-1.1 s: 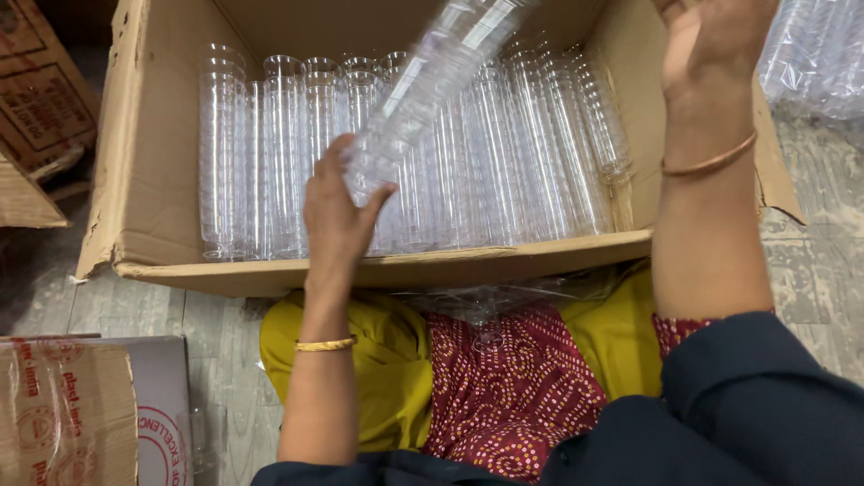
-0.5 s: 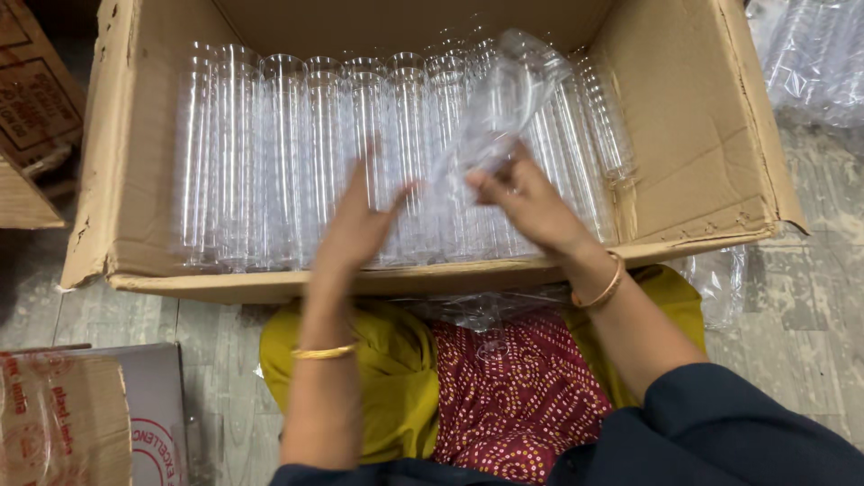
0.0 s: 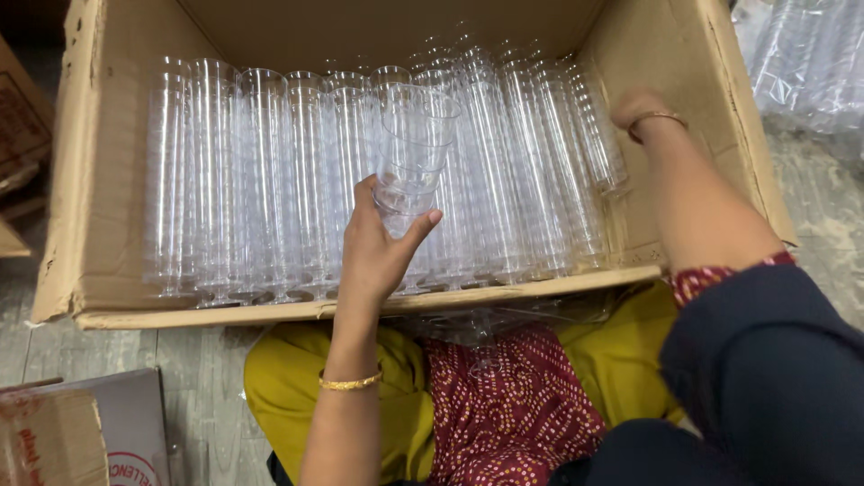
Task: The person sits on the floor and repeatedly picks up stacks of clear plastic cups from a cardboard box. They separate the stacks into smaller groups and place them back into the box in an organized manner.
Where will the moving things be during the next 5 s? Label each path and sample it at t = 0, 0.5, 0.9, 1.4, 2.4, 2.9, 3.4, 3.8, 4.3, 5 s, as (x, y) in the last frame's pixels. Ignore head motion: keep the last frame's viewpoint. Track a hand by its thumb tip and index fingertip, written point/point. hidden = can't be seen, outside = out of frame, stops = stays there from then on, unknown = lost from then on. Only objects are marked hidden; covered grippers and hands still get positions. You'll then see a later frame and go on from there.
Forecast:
stack of clear plastic cups: (413, 151) (430, 159) (433, 160) (412, 159) (433, 185) (427, 198) (433, 181) (439, 190) (424, 181) (429, 183)
stack of clear plastic cups: (591, 135) (594, 128) (595, 135) (582, 152) (529, 132) (472, 111) (472, 96) (466, 88) (457, 71) (468, 68)
left hand: (440, 215)/(383, 178) (445, 213)/(391, 174) (449, 217)/(395, 179) (440, 217)/(384, 183) (443, 252)/(400, 201) (447, 249)/(404, 202) (440, 241)/(390, 190) (456, 263)/(426, 200) (439, 242)/(398, 191) (444, 243)/(393, 186)
right hand: (607, 123)/(611, 113) (579, 201)/(590, 201) (570, 221)/(600, 211) (582, 188)/(603, 178) unknown

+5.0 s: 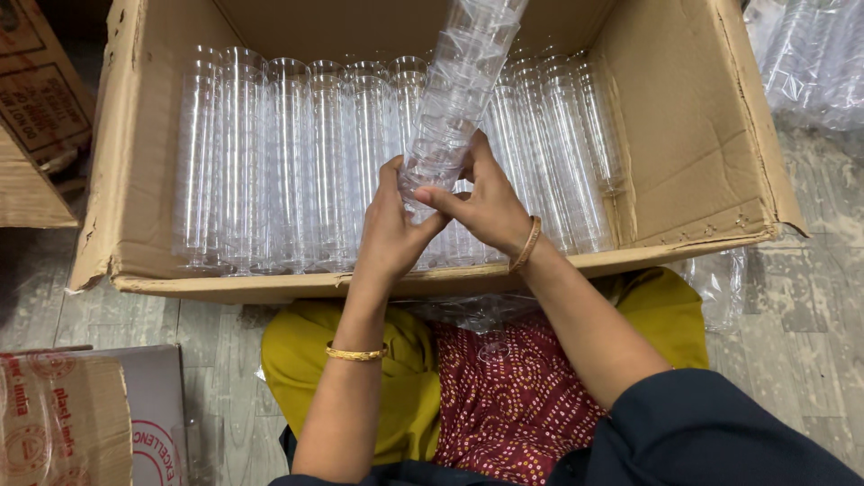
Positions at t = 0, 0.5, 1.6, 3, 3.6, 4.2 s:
stack of clear plastic cups: (440, 151) (424, 145) (410, 143) (413, 141) (317, 100) (286, 149)
stack of clear plastic cups: (479, 40) (447, 35) (453, 29) (565, 29) (658, 27) (461, 101)
left hand: (454, 209)/(406, 156) (449, 201)/(417, 162) (429, 196)/(370, 159) (384, 210)/(335, 147) (321, 201)/(260, 166) (441, 229)/(422, 174)
right hand: (419, 200)/(450, 126) (442, 193)/(455, 124) (426, 206)/(430, 166) (600, 9)/(568, 7) (612, 36)/(676, 4) (471, 199)/(454, 159)

